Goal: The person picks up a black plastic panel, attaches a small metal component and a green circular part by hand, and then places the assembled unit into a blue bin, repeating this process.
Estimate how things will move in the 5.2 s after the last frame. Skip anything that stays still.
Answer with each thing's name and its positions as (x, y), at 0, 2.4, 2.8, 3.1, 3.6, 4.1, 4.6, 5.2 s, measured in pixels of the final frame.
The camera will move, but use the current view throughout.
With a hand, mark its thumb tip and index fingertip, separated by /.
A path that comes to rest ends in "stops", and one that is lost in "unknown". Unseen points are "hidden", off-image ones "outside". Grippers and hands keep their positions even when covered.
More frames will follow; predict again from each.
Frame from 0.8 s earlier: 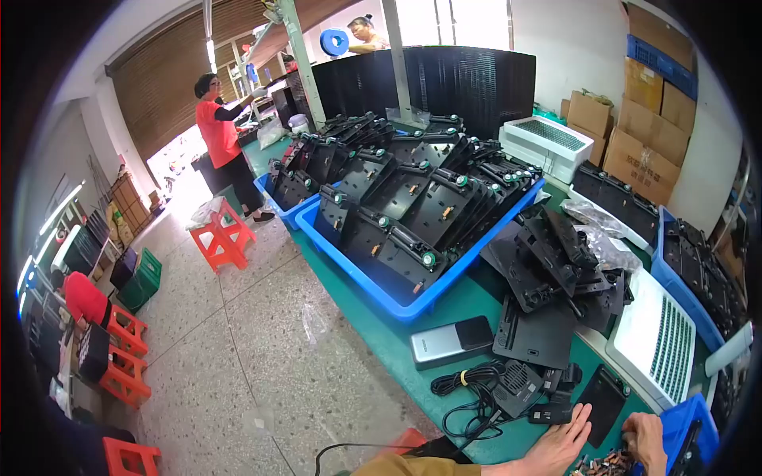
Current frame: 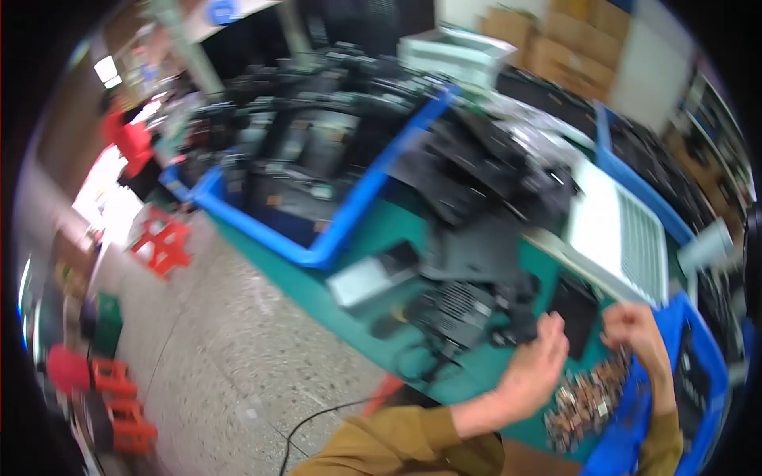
black plastic panel: (573, 317) (573, 317) (573, 317) (573, 316) (594, 314) hidden outside outside
small copper metal clip: hidden (589, 326) (586, 326) (585, 325) (604, 324) hidden hidden outside
left hand: (545, 369)/(560, 333) (546, 372)/(559, 342) (546, 372)/(558, 342) (546, 373)/(559, 342) (545, 371)/(566, 319) (539, 362)/(564, 317) (529, 355)/(554, 314) unknown
right hand: (610, 335)/(607, 324) (590, 332)/(591, 326) (603, 316)/(608, 303) (591, 309)/(595, 284) (616, 304)/(621, 285) unknown

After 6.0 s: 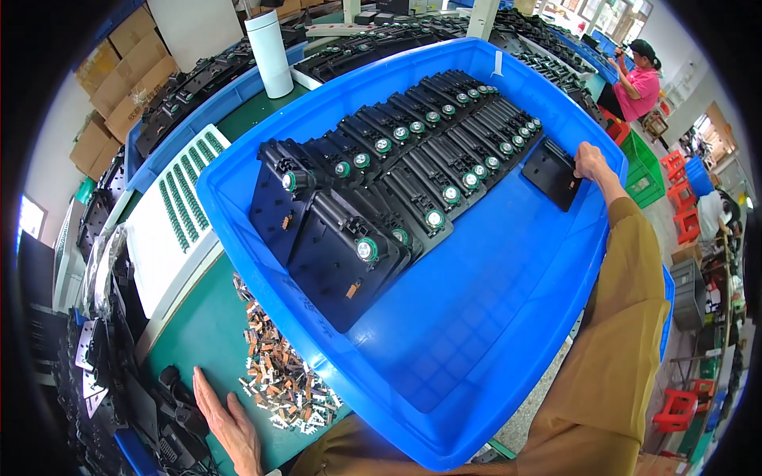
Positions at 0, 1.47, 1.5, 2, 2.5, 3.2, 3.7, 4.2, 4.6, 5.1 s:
black plastic panel: (91, 342) (91, 342) (91, 342) (91, 342) (91, 342) (91, 342) (91, 342) (91, 342) (90, 345) (70, 342)
right hand: (578, 172)/(579, 160) (577, 170)/(577, 155) (577, 170)/(577, 155) (582, 170)/(578, 157) (586, 161)/(580, 150) (578, 132)/(587, 131) (467, 72)/(469, 67) (103, 341)/(94, 326) (105, 328)/(90, 334) (91, 348)/(73, 332)

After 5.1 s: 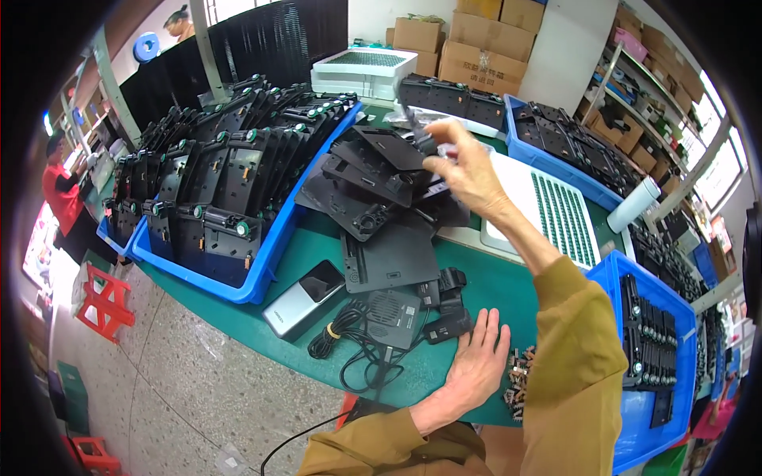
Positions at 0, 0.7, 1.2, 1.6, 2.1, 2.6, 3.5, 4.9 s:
black plastic panel: (416, 129) (522, 301) (502, 305) stops
green circular part: hidden hidden hidden hidden hidden hidden (531, 259) (523, 274)
left hand: (491, 359)/(501, 327) (488, 352)/(482, 299) (485, 351)/(492, 306) (482, 358)/(493, 324) (484, 354)/(485, 320) stops
right hand: (426, 165)/(430, 134) (527, 249)/(534, 257) (510, 256)/(511, 269) (520, 259)/(518, 267) (520, 277)/(517, 285) (549, 243)/(548, 238) (533, 259)/(529, 254) (527, 276)/(528, 272)

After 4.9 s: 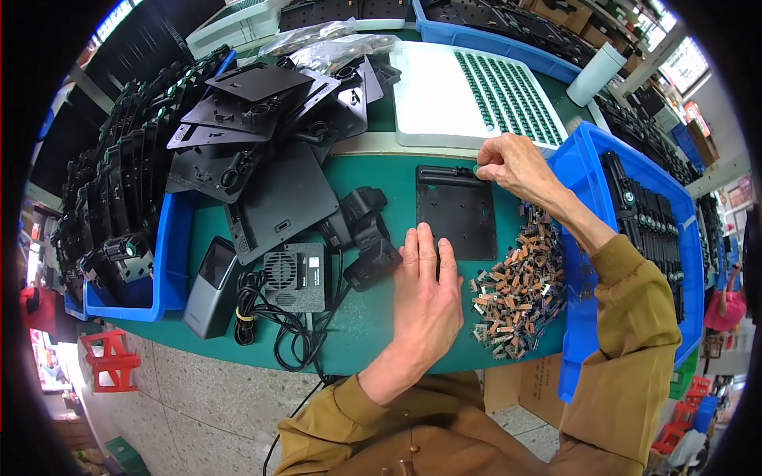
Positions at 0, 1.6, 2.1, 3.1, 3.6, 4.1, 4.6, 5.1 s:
right hand: (483, 173)/(485, 167) (533, 210)/(528, 191) (523, 213)/(516, 193) (486, 176)/(486, 166) (503, 204)/(490, 187) (498, 209)/(485, 192) (490, 183)/(485, 188) (488, 195)/(483, 200)

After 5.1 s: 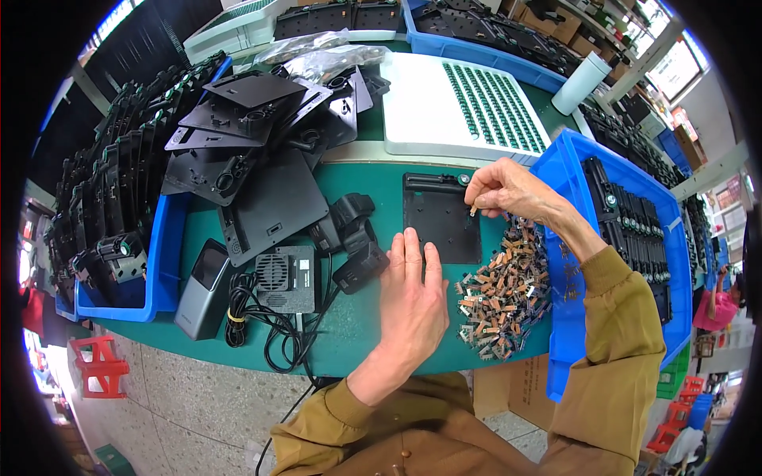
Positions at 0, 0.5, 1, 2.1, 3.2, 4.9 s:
right hand: (475, 201)/(469, 205) (474, 205)/(472, 208) (477, 218)/(473, 212) stops

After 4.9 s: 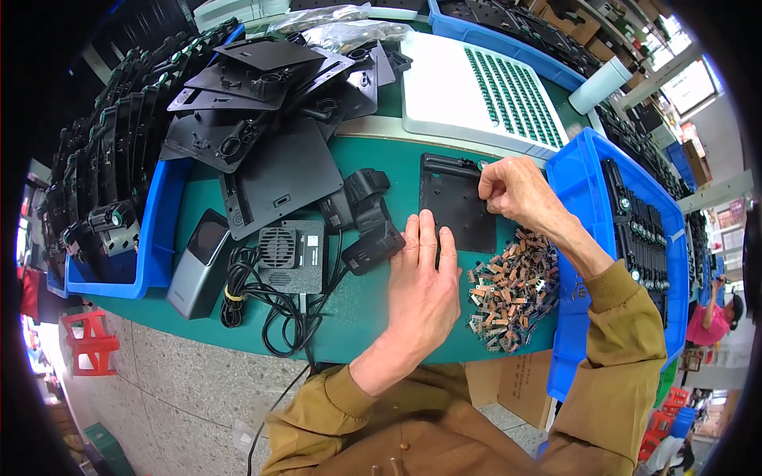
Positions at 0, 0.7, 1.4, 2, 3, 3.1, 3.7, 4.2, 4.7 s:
black plastic panel: (457, 202) (457, 202) (462, 193) (679, 268) (648, 317) (648, 317) (647, 313) (654, 315) (654, 315)
small copper metal clip: (488, 203) (486, 203) (491, 196) (687, 293) (646, 336) (646, 336) (645, 330) (658, 327) hidden
right hand: (494, 203)/(490, 195) (497, 204)/(500, 196) (491, 170)/(488, 151) (694, 275)/(702, 263) (662, 327)/(663, 324) (661, 327)/(662, 324) (657, 325)/(663, 321) (680, 303)/(683, 299) (528, 100)/(521, 92)

